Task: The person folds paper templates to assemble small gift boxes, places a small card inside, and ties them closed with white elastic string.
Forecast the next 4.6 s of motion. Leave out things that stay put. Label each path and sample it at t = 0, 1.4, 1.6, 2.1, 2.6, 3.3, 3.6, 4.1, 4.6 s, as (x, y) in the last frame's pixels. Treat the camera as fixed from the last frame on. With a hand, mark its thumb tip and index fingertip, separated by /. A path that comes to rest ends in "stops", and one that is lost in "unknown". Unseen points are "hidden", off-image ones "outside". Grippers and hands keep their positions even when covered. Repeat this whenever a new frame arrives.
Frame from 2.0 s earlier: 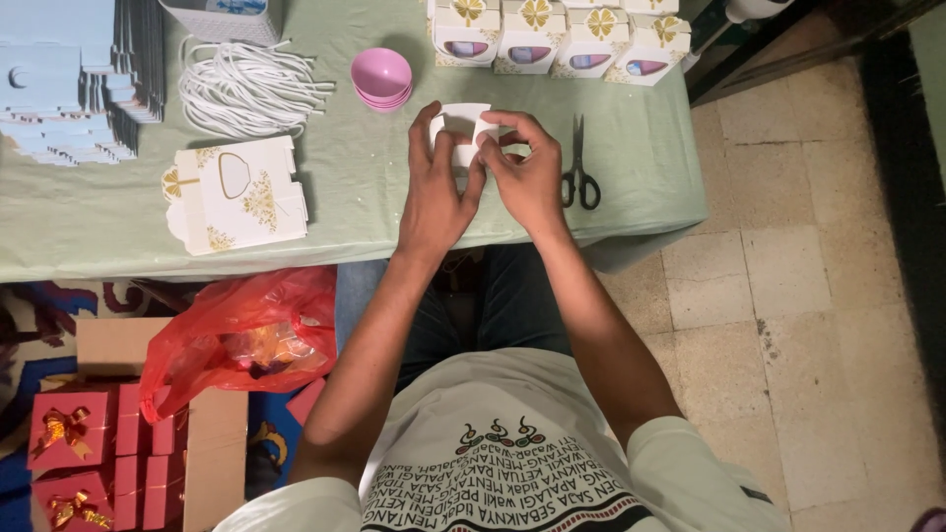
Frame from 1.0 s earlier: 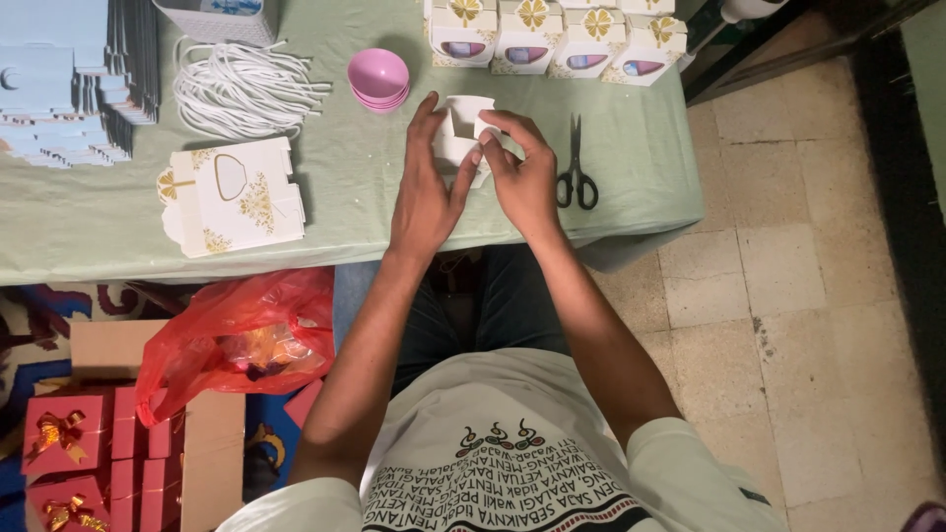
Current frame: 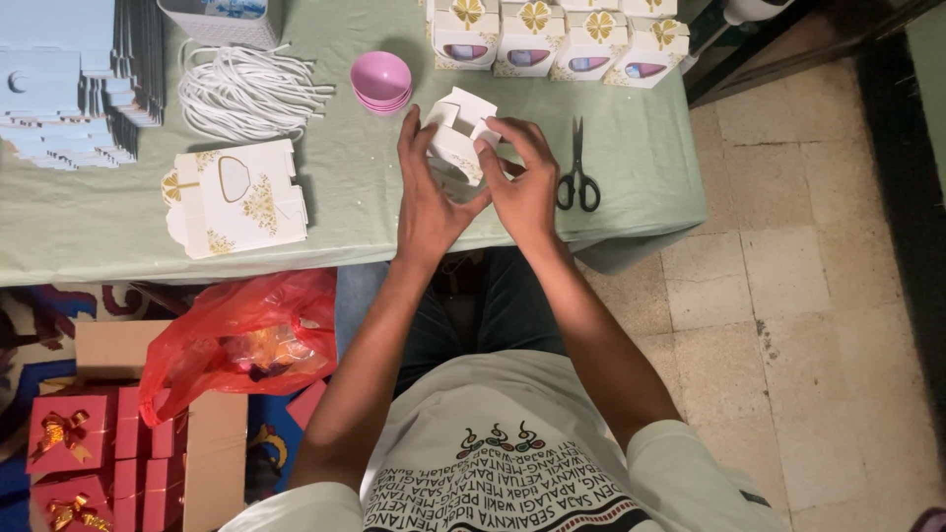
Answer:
white and gold gift box: (461, 134) (473, 173) (474, 172) (473, 178) (475, 172) (475, 176) (471, 178) (480, 179) (485, 174)
left hand: (496, 180)/(432, 125) (486, 218)/(480, 169) (489, 218)/(479, 170) (485, 219)/(472, 171) (487, 219)/(474, 171) (491, 218)/(485, 152) (489, 217)/(482, 159) (490, 218)/(484, 165) (499, 215)/(487, 136)
right hand: (480, 143)/(488, 120) (487, 150)/(483, 137) (488, 149)/(489, 121) (489, 155)/(474, 129) (501, 176)/(493, 128) (498, 168)/(486, 131) (495, 170)/(477, 130) (492, 152)/(482, 126) (496, 153)/(502, 139)

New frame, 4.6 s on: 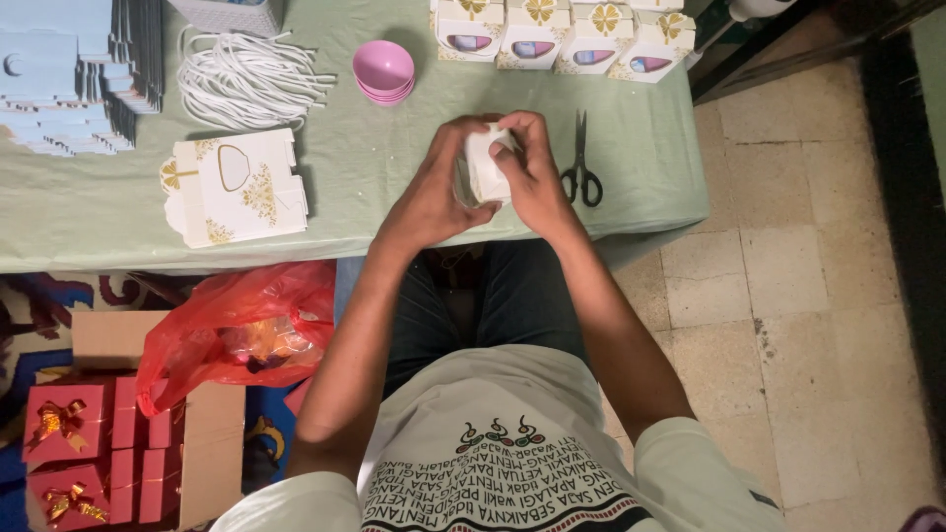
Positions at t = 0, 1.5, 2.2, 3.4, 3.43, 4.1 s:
left hand: (500, 206)/(489, 125) (484, 193)/(462, 134) (485, 194)/(467, 140) (489, 199)/(477, 149) stops
right hand: (498, 144)/(504, 129) (466, 188)/(470, 155) (466, 191)/(474, 161) (503, 171)/(516, 179) (503, 170)/(516, 179) (490, 174)/(523, 166)

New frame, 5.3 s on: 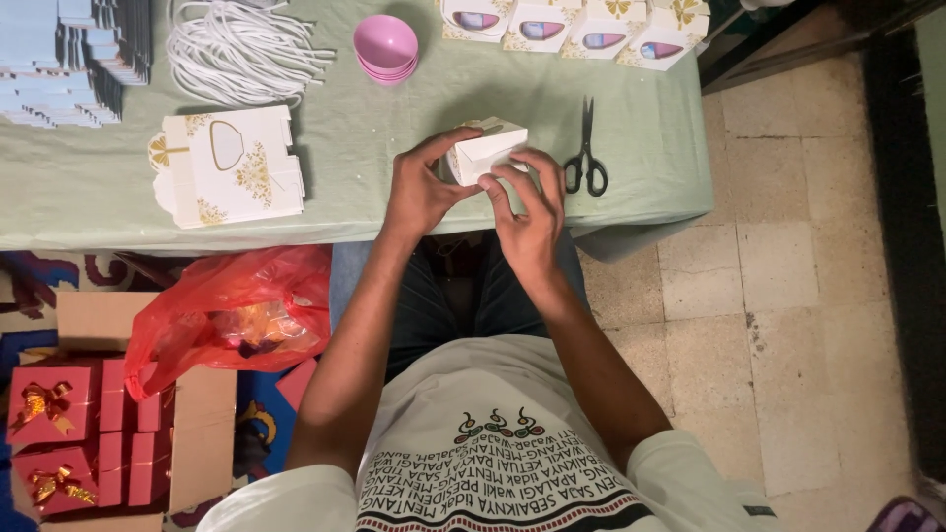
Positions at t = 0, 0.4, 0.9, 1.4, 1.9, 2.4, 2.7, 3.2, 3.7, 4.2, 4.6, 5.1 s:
white and gold gift box: (486, 152) (488, 153) (486, 148) (484, 146) (490, 146) (489, 145) (475, 153) (452, 179) (447, 196) stops
left hand: (491, 183)/(481, 133) (493, 184)/(483, 133) (490, 181)/(478, 133) (490, 180)/(476, 135) (495, 179)/(480, 138) (499, 190)/(495, 151) (454, 164)/(396, 113) (437, 169)/(429, 160) (413, 212)/(440, 165) (408, 212)/(457, 163) stops
right hand: (482, 179)/(492, 168) (484, 175)/(491, 168) (482, 175)/(496, 151) (483, 178)/(496, 159) (508, 154)/(539, 115) (517, 155)/(519, 142) (517, 157)/(515, 134) (502, 160)/(496, 130) (487, 166)/(479, 142) (488, 179)/(487, 155) stops

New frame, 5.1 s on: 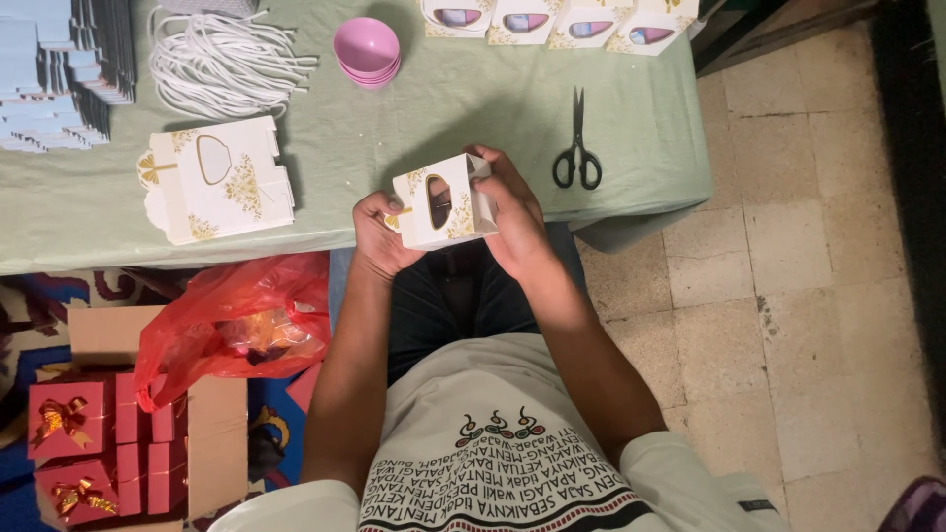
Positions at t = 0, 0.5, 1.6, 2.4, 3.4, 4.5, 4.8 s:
white and gold gift box: (440, 202) (436, 212) (438, 219) (446, 206) (454, 208) (461, 204) (463, 203)
left hand: (397, 211)/(446, 169) (395, 216)/(437, 192) (394, 218)/(439, 199) (410, 210)/(431, 193) (414, 214)/(443, 205) (432, 183)/(465, 190) (414, 159)/(477, 181)
right hand: (476, 183)/(469, 150) (464, 197)/(455, 158) (465, 201)/(457, 166) (498, 188)/(483, 155) (502, 161)/(481, 160) (502, 167)/(500, 155) (504, 162)/(490, 145)

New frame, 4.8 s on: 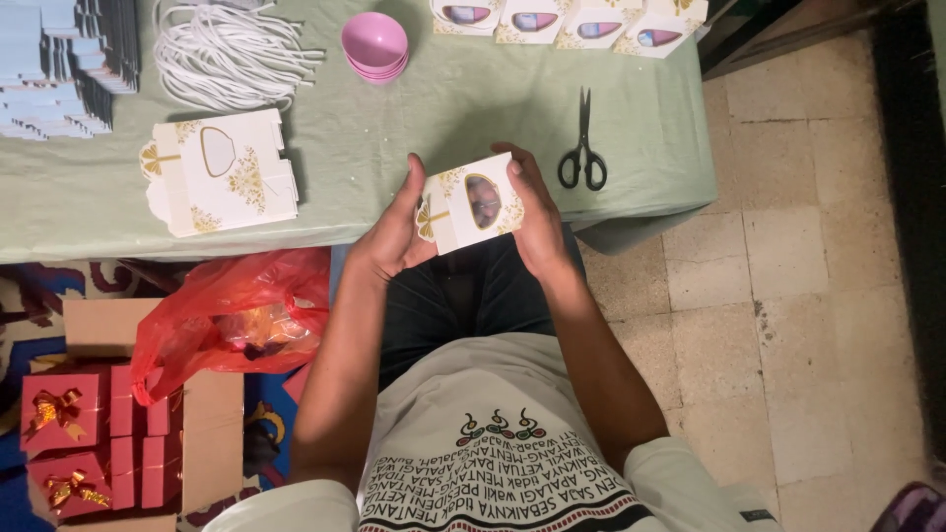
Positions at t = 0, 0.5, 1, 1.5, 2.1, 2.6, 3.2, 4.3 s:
white and gold gift box: (470, 202) (458, 202) (453, 199) (445, 192) (435, 186) (459, 166) (458, 118) (476, 122)
left hand: (423, 156)/(484, 181) (423, 166)/(464, 180) (407, 196)/(447, 185) (400, 180)/(448, 172) (391, 176)/(424, 176) (383, 130)/(450, 143) (485, 132)/(442, 116) (443, 116)/(437, 114)
right hand: (513, 162)/(498, 145) (490, 190)/(494, 139) (465, 204)/(499, 164) (459, 201)/(507, 147) (443, 207)/(479, 159) (485, 163)/(515, 134) (480, 158)/(506, 130) (512, 116)/(514, 113)

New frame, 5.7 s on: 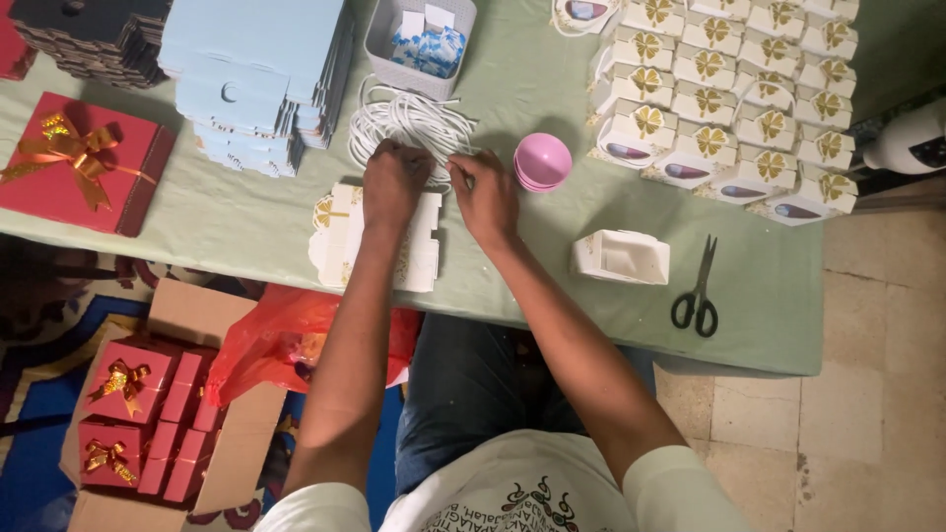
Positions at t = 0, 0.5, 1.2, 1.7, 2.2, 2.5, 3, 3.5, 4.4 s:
white elastic string: hidden hidden (491, 64) (476, 109) (508, 91) (495, 130) (496, 141) (554, 178) (606, 281)
left hand: (427, 164)/(428, 157) (425, 162)/(426, 155) (427, 161)/(426, 153) (453, 165)/(443, 131) (454, 174)/(454, 167) (468, 179)/(462, 143) (483, 140)/(488, 122) (542, 184)/(551, 163) (584, 272)/(588, 266)
right hand: (451, 163)/(451, 158) (436, 155)/(439, 155) (506, 83)/(500, 88) (501, 129)/(496, 131) (531, 118)/(522, 121) (514, 144)/(507, 146) (515, 155)/(510, 158) (571, 185)/(566, 177) (600, 281)/(598, 276)

